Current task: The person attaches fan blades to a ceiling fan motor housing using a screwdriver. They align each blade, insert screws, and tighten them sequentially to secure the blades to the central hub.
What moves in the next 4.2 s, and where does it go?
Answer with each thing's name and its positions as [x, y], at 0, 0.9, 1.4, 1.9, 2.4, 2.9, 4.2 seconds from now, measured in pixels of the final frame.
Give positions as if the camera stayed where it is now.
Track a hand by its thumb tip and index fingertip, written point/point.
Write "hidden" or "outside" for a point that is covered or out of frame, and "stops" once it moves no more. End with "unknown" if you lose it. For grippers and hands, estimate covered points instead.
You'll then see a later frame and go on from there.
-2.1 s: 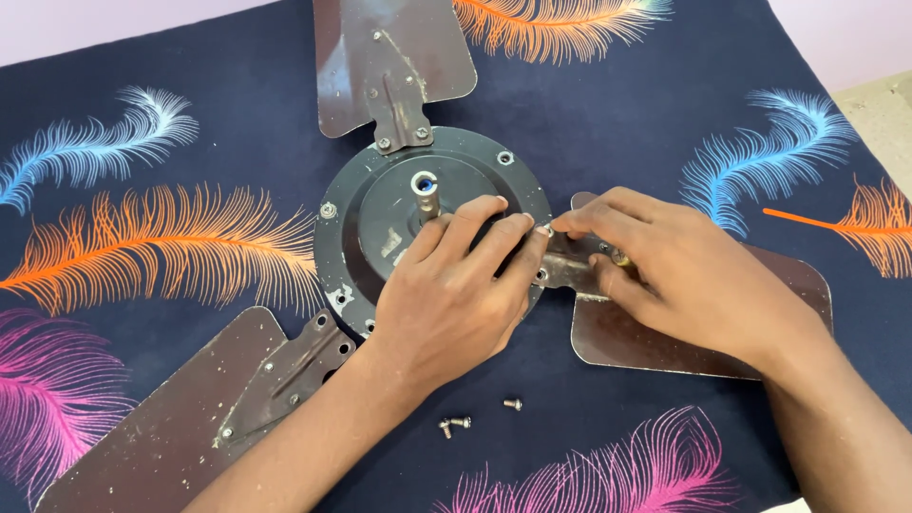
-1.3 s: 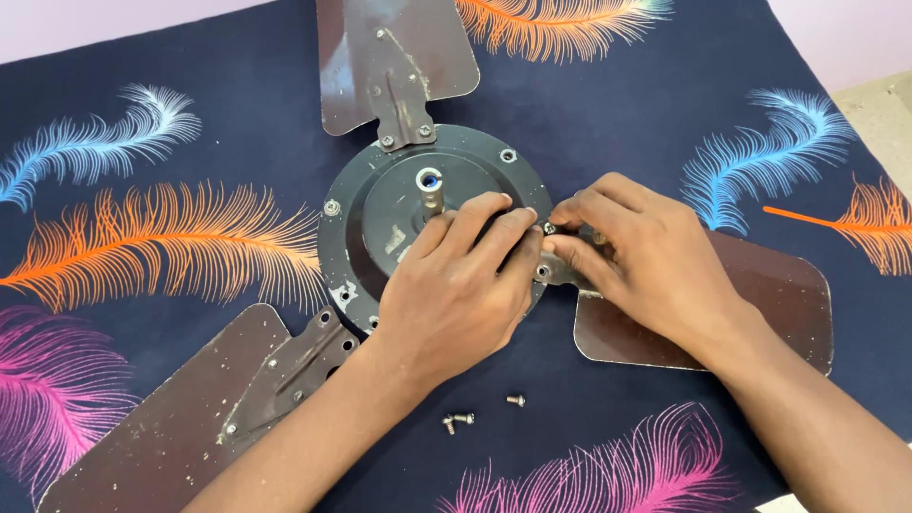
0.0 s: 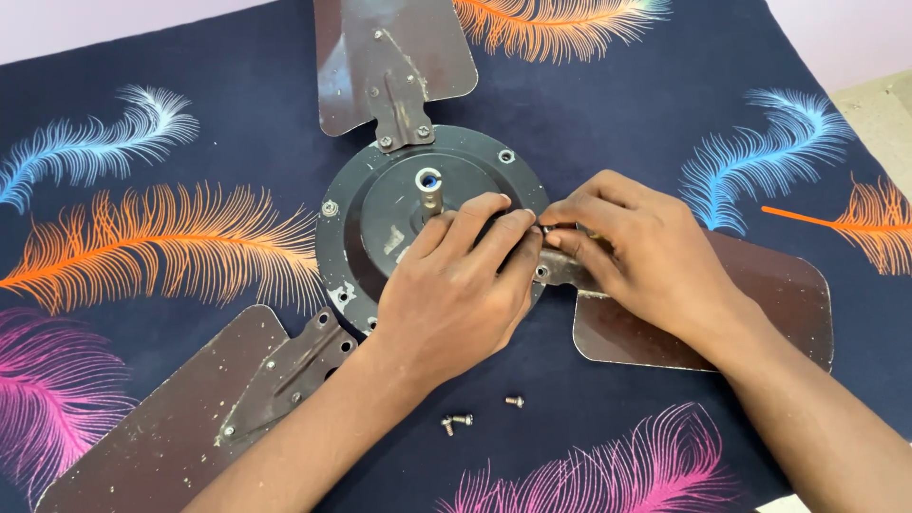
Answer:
yellow-handled screwdriver: hidden hidden [610, 253] [637, 298] [642, 306] stops
right hand: [558, 236]/[550, 217] [556, 239]/[549, 220] [561, 248]/[551, 227] [534, 406]/[519, 390] [533, 410]/[520, 391] stops

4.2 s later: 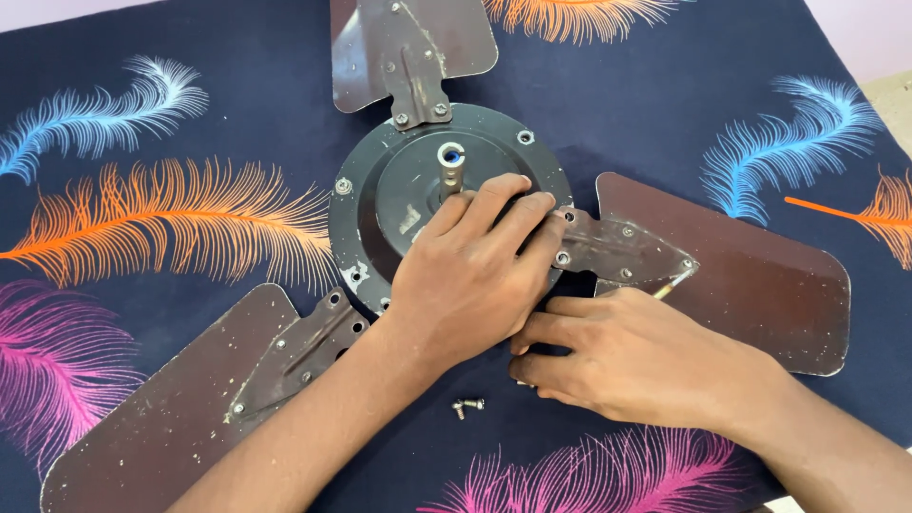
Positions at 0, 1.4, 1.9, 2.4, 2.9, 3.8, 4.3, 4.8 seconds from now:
yellow-handled screwdriver: [660, 294] [614, 326] [680, 283] [753, 258] [787, 263] [738, 186] [706, 134] [470, 43]
brown metal fan blade: [720, 278] [720, 278] [720, 278] [718, 280] [744, 297] [741, 298] stops
left hand: [542, 259]/[550, 214] [545, 250]/[551, 215] [542, 260]/[549, 216] [546, 265]/[551, 218] [544, 261]/[547, 221] [546, 260]/[546, 223] [454, 135]/[451, 116] [437, 101]/[438, 83]
right hand: [545, 395]/[528, 374] [499, 428]/[491, 404] [527, 379]/[545, 354] [574, 281]/[586, 212] [583, 303]/[590, 215] [610, 251]/[608, 203] [711, 112]/[680, 101] outside

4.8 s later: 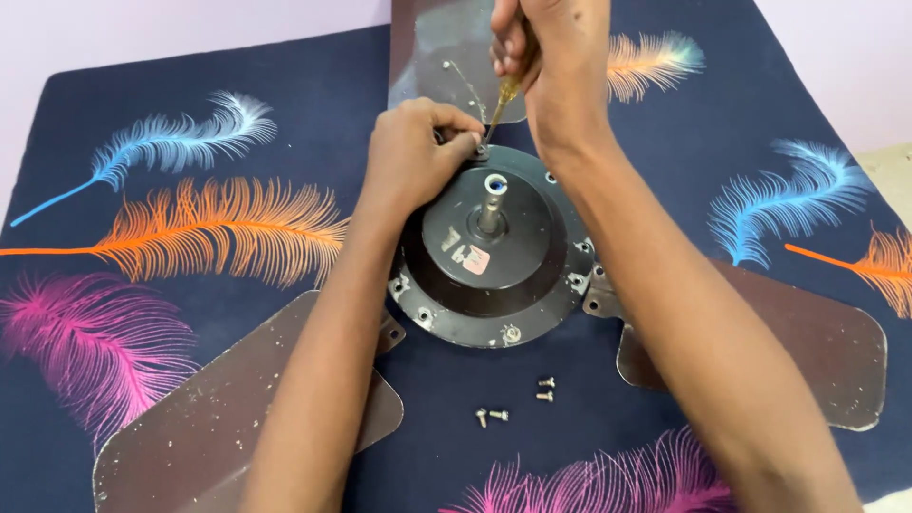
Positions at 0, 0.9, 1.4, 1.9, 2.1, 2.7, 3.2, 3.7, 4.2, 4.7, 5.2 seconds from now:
yellow-handled screwdriver: [507, 88] [487, 90] [491, 94] [483, 96] [485, 86] [494, 67] [491, 73] [491, 80] [491, 82] [499, 75] [489, 80]
left hand: [472, 137]/[473, 121] [477, 140]/[478, 123] [478, 141]/[482, 126] [477, 142]/[483, 131] [478, 143]/[484, 133] [474, 141]/[481, 127] [476, 141]/[480, 127] [488, 122]/[492, 112] [493, 125]/[490, 112] [491, 126]/[492, 106] [487, 129]/[489, 117]
right hand: outside/[506, 27] outside/[475, 53] outside/[488, 65] outside/[479, 54] [467, 10]/[477, 44] [479, 37]/[502, 21] [479, 42]/[489, 7] [476, 51]/[481, 4] [485, 67]/[474, 30] [483, 50]/[493, 1] [480, 70]/[473, 15]

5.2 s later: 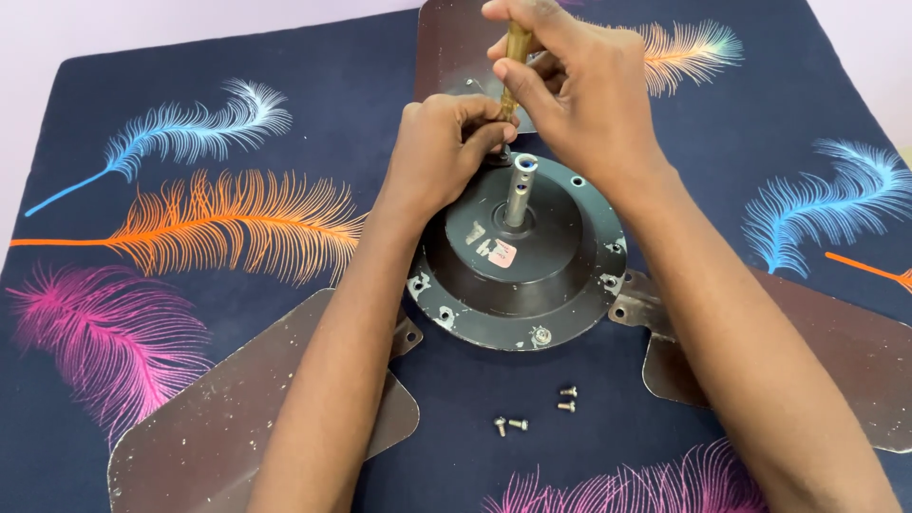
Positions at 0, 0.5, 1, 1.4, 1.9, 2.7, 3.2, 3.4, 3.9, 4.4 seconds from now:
yellow-handled screwdriver: [513, 77] [515, 73] [511, 80] [514, 78] [503, 108] [537, 73] [524, 81] stops
left hand: [507, 128]/[510, 116] [511, 133]/[508, 119] [509, 137]/[502, 129] [509, 138]/[505, 129] [515, 144]/[497, 135] [510, 150]/[513, 129] [525, 117]/[528, 82] [517, 116]/[525, 104] [527, 109]/[523, 82] [521, 112]/[529, 89]
right hand: [504, 67]/[499, 8] [498, 56]/[502, 6] [504, 66]/[499, 24] [499, 29]/[501, 27] [490, 3]/[533, 65] [530, 57]/[533, 0] [515, 61]/[513, 25] [521, 62]/[506, 29] [517, 57]/[513, 14] [516, 62]/[511, 27]

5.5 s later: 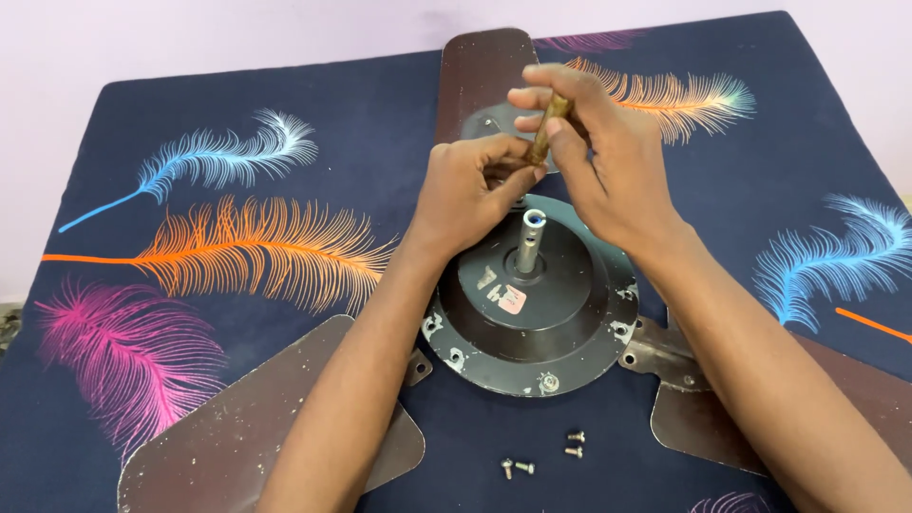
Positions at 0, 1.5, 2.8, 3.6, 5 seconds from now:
left hand: [536, 169]/[535, 155] [487, 206]/[503, 188] stops
right hand: [555, 115]/[534, 71] [561, 207]/[533, 181] [562, 204]/[533, 182] [561, 206]/[532, 188] [563, 209]/[535, 190]

